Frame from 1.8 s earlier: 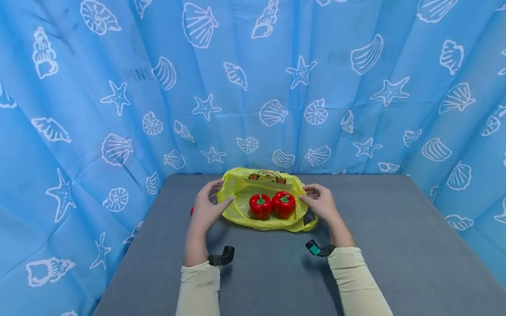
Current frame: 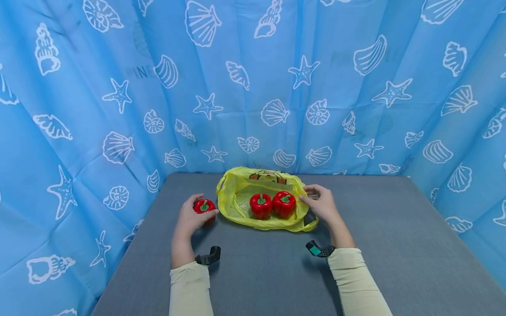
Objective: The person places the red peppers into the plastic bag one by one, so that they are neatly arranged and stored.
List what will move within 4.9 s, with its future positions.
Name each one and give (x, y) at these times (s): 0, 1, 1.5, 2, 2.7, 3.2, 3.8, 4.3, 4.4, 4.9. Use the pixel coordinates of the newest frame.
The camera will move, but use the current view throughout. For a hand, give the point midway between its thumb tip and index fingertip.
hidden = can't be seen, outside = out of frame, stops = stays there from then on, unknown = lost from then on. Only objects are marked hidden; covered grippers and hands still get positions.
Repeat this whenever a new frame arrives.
red bell pepper: (205, 211) (204, 210) (204, 209) (201, 204) (209, 197) (216, 195) (225, 196) (232, 197) stops
left hand: (214, 202) (212, 208) (211, 207) (209, 201) (219, 194) (226, 192) (235, 193) (242, 195) stops

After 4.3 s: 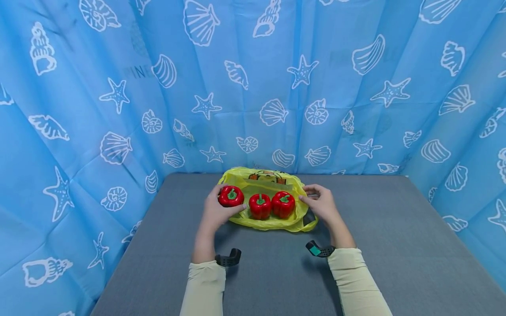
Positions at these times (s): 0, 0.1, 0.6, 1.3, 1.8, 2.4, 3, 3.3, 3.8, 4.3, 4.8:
red bell pepper: (231, 197) (232, 198) (233, 200) (235, 202) (237, 203) stops
left hand: (241, 195) (242, 195) (243, 197) (245, 199) (246, 201) (247, 202) (248, 203) (248, 203) (246, 202) (246, 200) (245, 196)

